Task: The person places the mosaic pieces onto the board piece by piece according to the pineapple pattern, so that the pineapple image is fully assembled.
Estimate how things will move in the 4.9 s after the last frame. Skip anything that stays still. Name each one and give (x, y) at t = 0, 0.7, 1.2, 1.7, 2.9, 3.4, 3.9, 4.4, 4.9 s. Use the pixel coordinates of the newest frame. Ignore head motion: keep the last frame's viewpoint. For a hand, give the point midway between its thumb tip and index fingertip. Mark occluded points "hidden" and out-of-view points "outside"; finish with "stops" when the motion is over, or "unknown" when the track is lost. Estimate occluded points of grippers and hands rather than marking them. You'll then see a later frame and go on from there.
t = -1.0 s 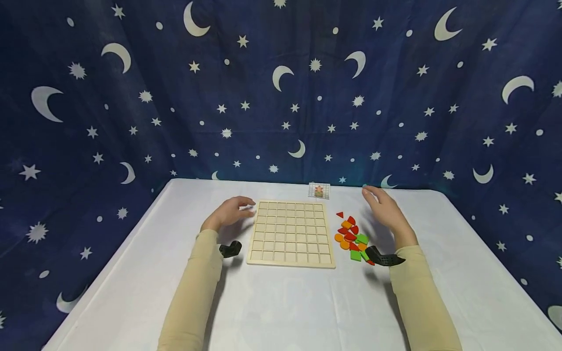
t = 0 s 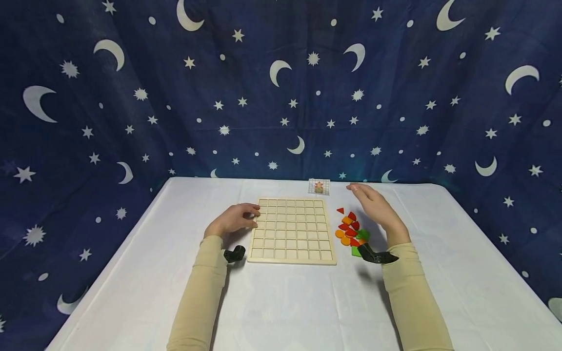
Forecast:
red triangle tile: (341, 211) (341, 211) (341, 209) (339, 208) (340, 210) (318, 204) (289, 207) stops
right hand: (353, 187) (348, 195) (343, 210) (344, 209) (339, 212) (318, 207) (290, 209) stops

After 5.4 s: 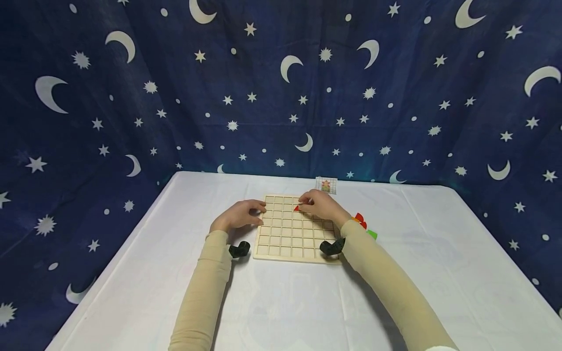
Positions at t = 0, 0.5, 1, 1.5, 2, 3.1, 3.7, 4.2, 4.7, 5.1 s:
orange square tile: (354, 222) (354, 222) (354, 222) (354, 222) (354, 222) (349, 218) (347, 213) (311, 216) (297, 215) (296, 214)
right hand: (302, 206) (346, 203) (360, 216) (361, 216) (359, 218) (351, 220) (347, 215) (311, 216) (298, 216) (298, 216)

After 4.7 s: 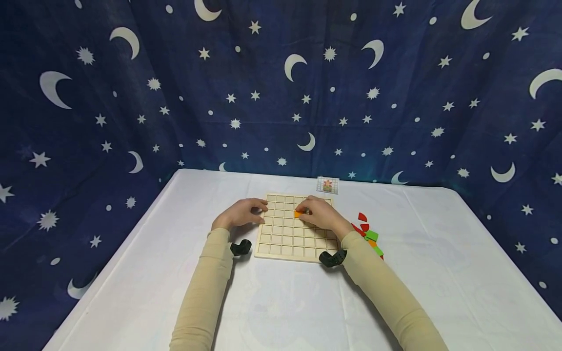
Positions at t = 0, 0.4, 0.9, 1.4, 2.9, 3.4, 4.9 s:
red quarter-circle tile: (363, 217) (363, 217) (363, 217) (363, 216) (347, 212) (314, 212) (308, 215)
right hand: (299, 215) (299, 215) (331, 213) (366, 219) (346, 216) (313, 216) (329, 207)

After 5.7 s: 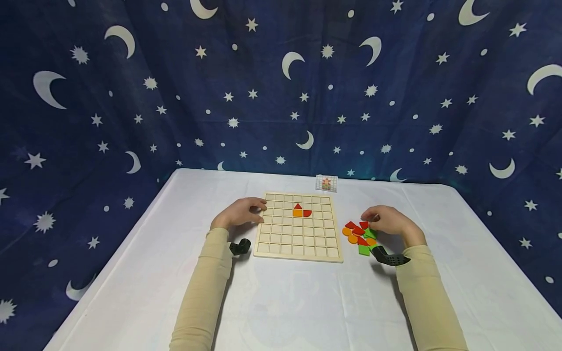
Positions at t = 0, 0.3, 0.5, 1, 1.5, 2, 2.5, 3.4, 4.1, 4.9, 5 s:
red quarter-circle tile: (364, 225) (359, 223) (359, 223) (359, 217) (356, 217) (355, 216) (338, 209) (286, 210) stops
right hand: (368, 224) (365, 222) (364, 220) (361, 221) (361, 218) (356, 220) (338, 212) (287, 212) stops

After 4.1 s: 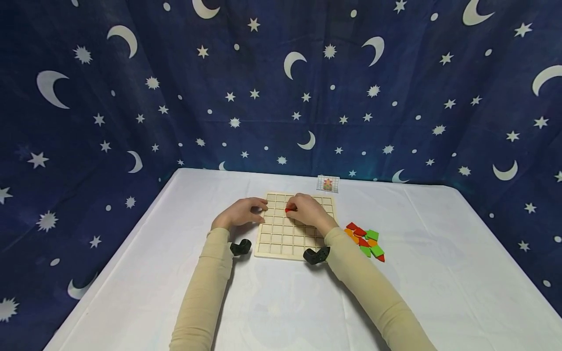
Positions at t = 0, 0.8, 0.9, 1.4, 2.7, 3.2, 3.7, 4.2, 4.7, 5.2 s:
orange round tile: hidden hidden hidden hidden (348, 232) (346, 231) (339, 222) (302, 220) stops
right hand: (288, 213) (288, 214) (289, 214) (291, 211) (352, 233) (347, 234) (339, 224) (304, 221) (300, 223) (318, 217)

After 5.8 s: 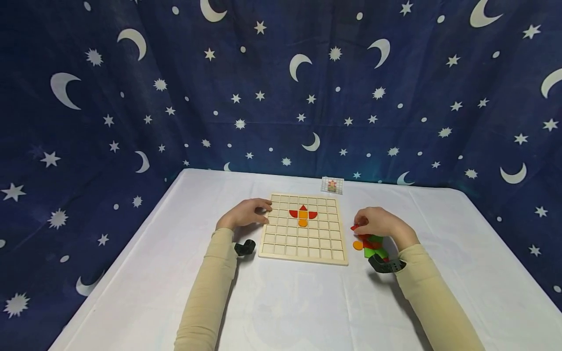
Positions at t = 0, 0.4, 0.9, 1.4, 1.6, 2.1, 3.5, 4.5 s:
red triangle tile: (355, 227) (354, 227) (352, 225) (350, 225) (349, 224) (348, 222) (322, 219) (312, 222)
right hand: (357, 230) (356, 231) (353, 227) (350, 227) (350, 226) (351, 223) (321, 223) (315, 225)

